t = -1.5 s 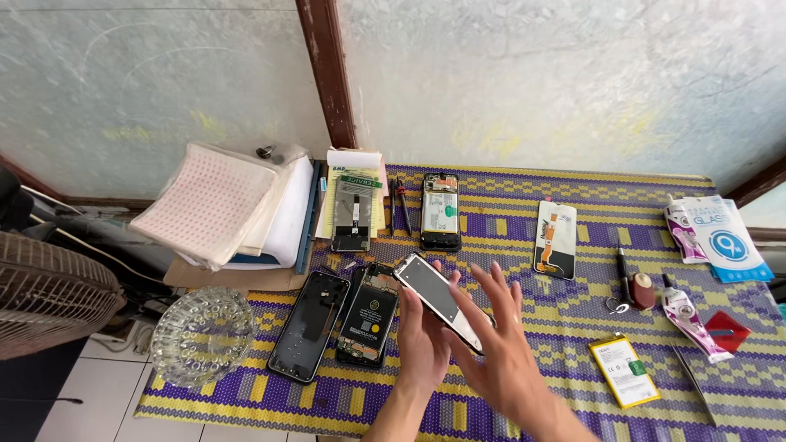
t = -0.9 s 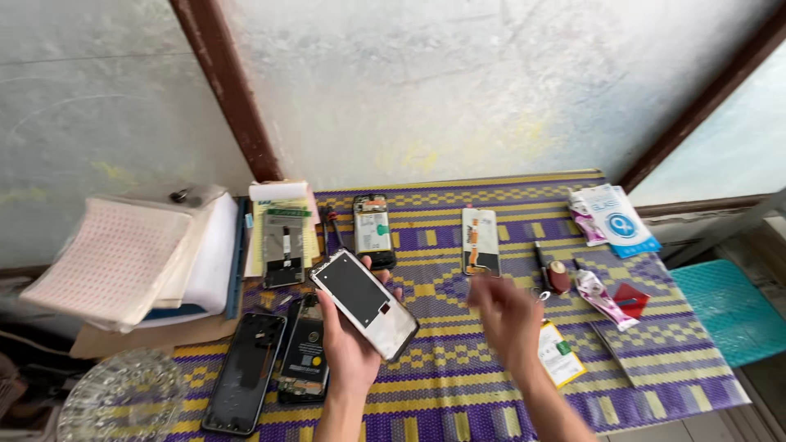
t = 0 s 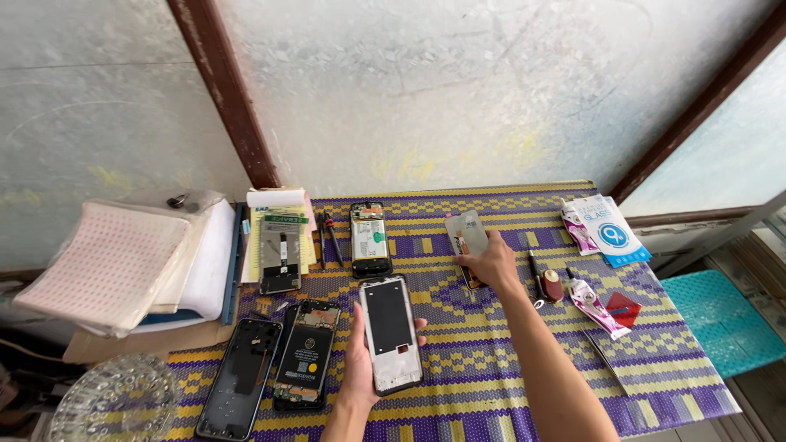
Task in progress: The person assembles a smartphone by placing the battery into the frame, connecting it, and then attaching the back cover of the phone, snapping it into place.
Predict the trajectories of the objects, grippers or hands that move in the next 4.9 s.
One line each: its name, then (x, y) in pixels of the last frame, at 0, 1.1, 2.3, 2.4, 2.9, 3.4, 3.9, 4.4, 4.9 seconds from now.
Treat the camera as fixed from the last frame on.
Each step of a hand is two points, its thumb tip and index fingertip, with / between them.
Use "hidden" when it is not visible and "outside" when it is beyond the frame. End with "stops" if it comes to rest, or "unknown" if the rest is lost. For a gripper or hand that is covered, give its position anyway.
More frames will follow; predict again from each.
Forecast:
smartphone mid-frame: (391, 334) (395, 337) (404, 335) (408, 343) (404, 362) (403, 364) (404, 364) (409, 365) (415, 364)
replacement phone screen: (469, 246) (481, 313) (441, 346) (441, 347) (427, 358) stops
left hand: (356, 311)/(406, 302) (356, 308)/(411, 290) (380, 323)/(408, 284) (394, 340)/(408, 289) (400, 378)/(412, 301) (402, 378)/(410, 303) (402, 380)/(415, 305) (401, 384)/(418, 304) (398, 389)/(416, 307)
right hand: (454, 263)/(482, 243) (513, 320)/(480, 301) (441, 397)/(453, 320) (438, 395)/(449, 318) (425, 409)/(434, 335) (422, 409)/(429, 337) (420, 409)/(427, 339) (422, 409)/(424, 347) (419, 411)/(421, 350)

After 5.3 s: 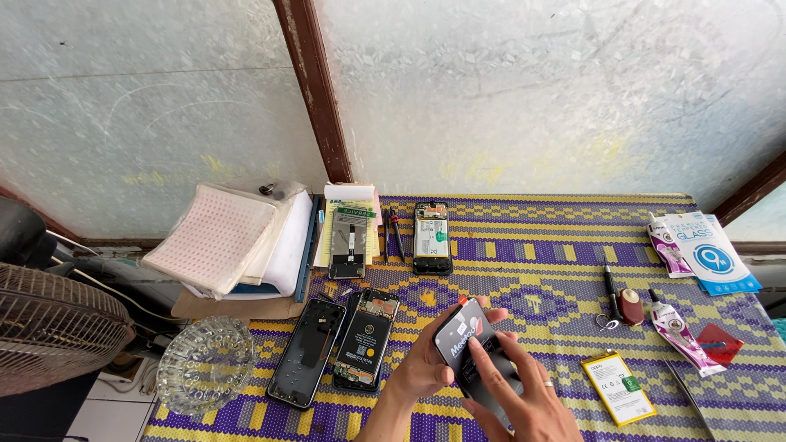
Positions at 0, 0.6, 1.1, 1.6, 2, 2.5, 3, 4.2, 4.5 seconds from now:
smartphone mid-frame: (473, 361) (468, 329) (464, 328) (463, 329) (460, 333) (463, 335) (472, 350) (480, 340) (481, 336)
replacement phone screen: (478, 361) (468, 328) (465, 327) (463, 328) (460, 332) (463, 334) (472, 348) (480, 340) (481, 336)
left hand: (448, 383)/(474, 308) (428, 312)/(450, 275) (425, 311)/(453, 272) (453, 307)/(458, 271) (461, 319)/(461, 266) (465, 325)/(459, 266) (489, 342)/(483, 286) (449, 278)/(480, 271) (455, 273)/(463, 251)
right hand: (467, 410)/(474, 353) (534, 360)/(519, 329) (523, 391)/(504, 371) (536, 369)/(525, 349) (516, 380)/(513, 362) (515, 380)/(513, 362) (511, 380)/(512, 364) (512, 356)/(493, 358) (516, 341)/(497, 340)

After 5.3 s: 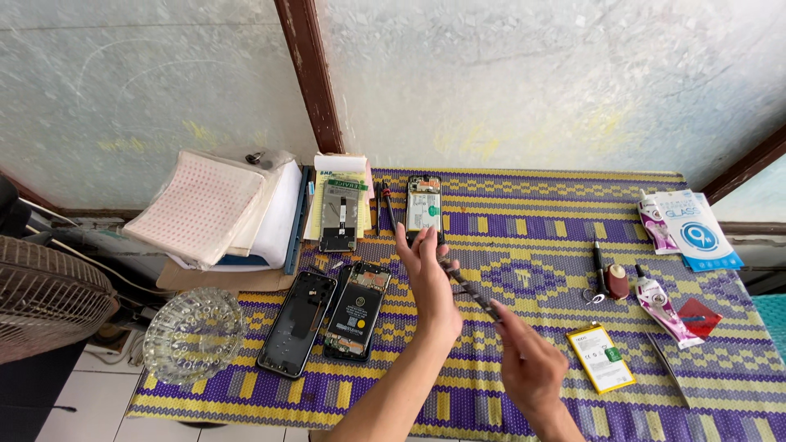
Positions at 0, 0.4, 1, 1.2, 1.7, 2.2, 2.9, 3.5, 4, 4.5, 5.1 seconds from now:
smartphone mid-frame: (472, 292) (476, 281) (471, 289) (468, 290) (471, 286) (472, 285) (473, 286) (476, 313) (475, 316) (474, 317) (464, 301)
left hand: (429, 238)/(399, 229) (435, 257)/(485, 239) (437, 280)/(497, 264) (434, 281)/(490, 263) (437, 308)/(494, 287) (438, 323)/(493, 306) (441, 281)/(498, 267) (433, 269)/(485, 270) (481, 313)/(489, 297) (480, 308)/(492, 290) (462, 292)/(475, 278)
right hand: (498, 334)/(502, 317) (515, 325)/(504, 309) (471, 307)/(489, 290) (467, 307)/(476, 296) (467, 303)/(469, 287) (468, 303)/(471, 284) (468, 309)/(467, 286) (479, 300)/(478, 281) (487, 300)/(480, 286) (484, 305)/(479, 287) (572, 373)/(605, 351)

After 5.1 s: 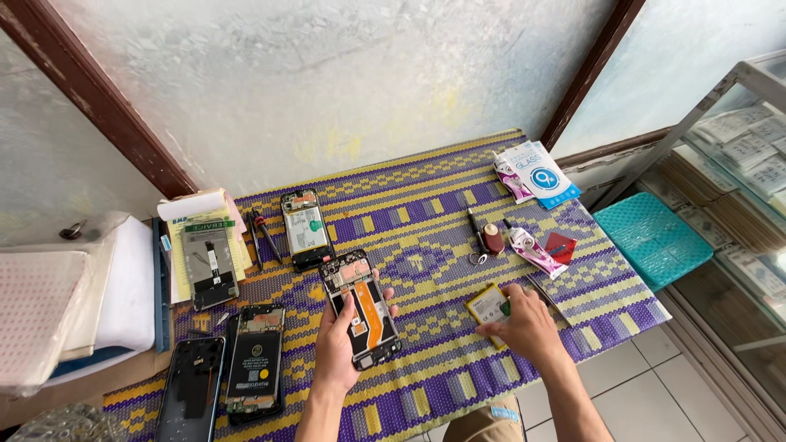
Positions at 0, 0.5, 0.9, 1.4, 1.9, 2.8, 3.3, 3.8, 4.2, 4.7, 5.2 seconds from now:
smartphone mid-frame: (360, 308) (356, 304) (360, 302) (353, 304) (352, 311) (366, 313) (368, 318) (353, 314) (377, 307) (378, 314) (366, 316)
yellow-edged white phone battery: (494, 312) (388, 321) (360, 317) (351, 316) (345, 327) (355, 333) (356, 337) (349, 326) (372, 309) (371, 314) (363, 315)
left hand: (354, 300)/(365, 280) (328, 300)/(363, 297) (309, 317)/(363, 283) (346, 303)/(353, 282) (360, 311)/(362, 275) (387, 320)/(387, 300) (377, 315)/(385, 297) (351, 299)/(347, 270) (342, 314)/(317, 284) (344, 330)/(311, 304) (352, 321)/(299, 305)
right hand: (481, 333)/(502, 301) (379, 350)/(398, 290) (349, 345)/(363, 302) (401, 310)/(402, 288) (384, 346)/(375, 338) (393, 348)/(391, 346) (399, 351)/(393, 339) (378, 393)/(392, 307) (413, 320)/(399, 311) (412, 325)/(400, 314) (407, 337)/(392, 321)

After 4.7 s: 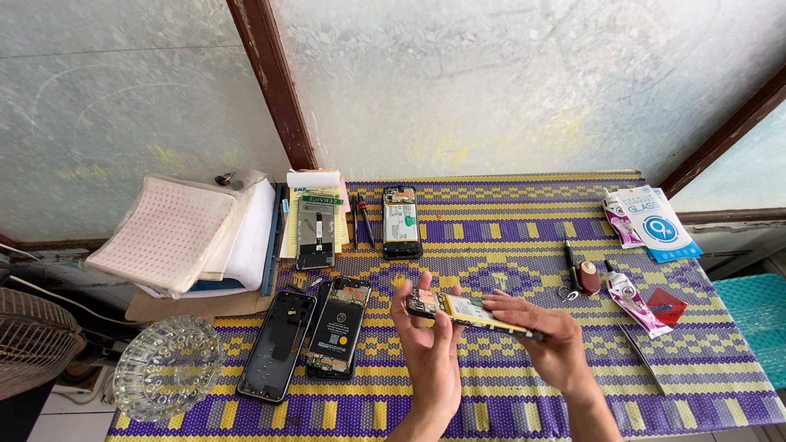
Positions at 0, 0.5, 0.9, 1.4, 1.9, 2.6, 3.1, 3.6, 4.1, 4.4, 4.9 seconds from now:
smartphone mid-frame: (473, 316) (461, 315) (461, 314) (459, 316) (459, 317) (454, 310) (464, 321) (465, 326) (462, 330) (452, 345) (449, 350)
yellow-edged white phone battery: (475, 312) (466, 311) (466, 311) hidden hidden (456, 322) (463, 333) (464, 339) (463, 344) (454, 358) (449, 364)
left hand: (441, 320)/(410, 290) (446, 316)/(395, 288) (446, 317)/(399, 292) (444, 315)/(400, 296) (446, 312)/(399, 294) (466, 324)/(460, 296) (472, 336)/(470, 300) (475, 342)/(480, 307) (465, 312)/(473, 288) (458, 319)/(475, 315) (452, 320)/(457, 293)
right hand: (501, 337)/(496, 322) (501, 344)/(488, 326) (501, 344)/(488, 326) (496, 340)/(487, 321) (493, 342)/(487, 323) (486, 321)/(501, 275) (478, 319)/(471, 302) (478, 322)/(477, 315) (485, 304)/(467, 301) (471, 314)/(457, 320) (466, 310)/(456, 310)

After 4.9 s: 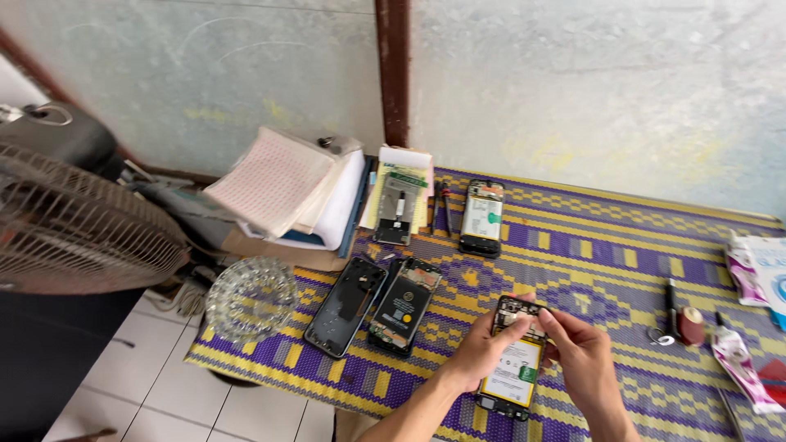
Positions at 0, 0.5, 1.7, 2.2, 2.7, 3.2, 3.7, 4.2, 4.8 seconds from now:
smartphone mid-frame: (515, 357) (495, 338) (472, 326) (453, 335) (424, 368) (416, 363) (474, 364) (548, 401) (539, 398)
yellow-edged white phone battery: (512, 371) (497, 350) (477, 337) (457, 346) (429, 380) (421, 374) (475, 376) (547, 414) (538, 411)
left hand: (527, 328)/(535, 302) (496, 304)/(497, 288) (471, 314)/(482, 292) (456, 319)/(461, 295) (424, 349)/(435, 337) (416, 344)/(421, 331) (485, 357)/(479, 308) (561, 410)/(567, 366) (551, 404)/(561, 364)
right hand: (542, 322)/(529, 319) (519, 355)/(524, 314) (474, 378)/(501, 318) (498, 337)/(497, 315) (360, 283)/(353, 282) (355, 280)/(350, 284) (479, 320)/(477, 319) (559, 368)/(550, 358) (563, 358)/(547, 354)

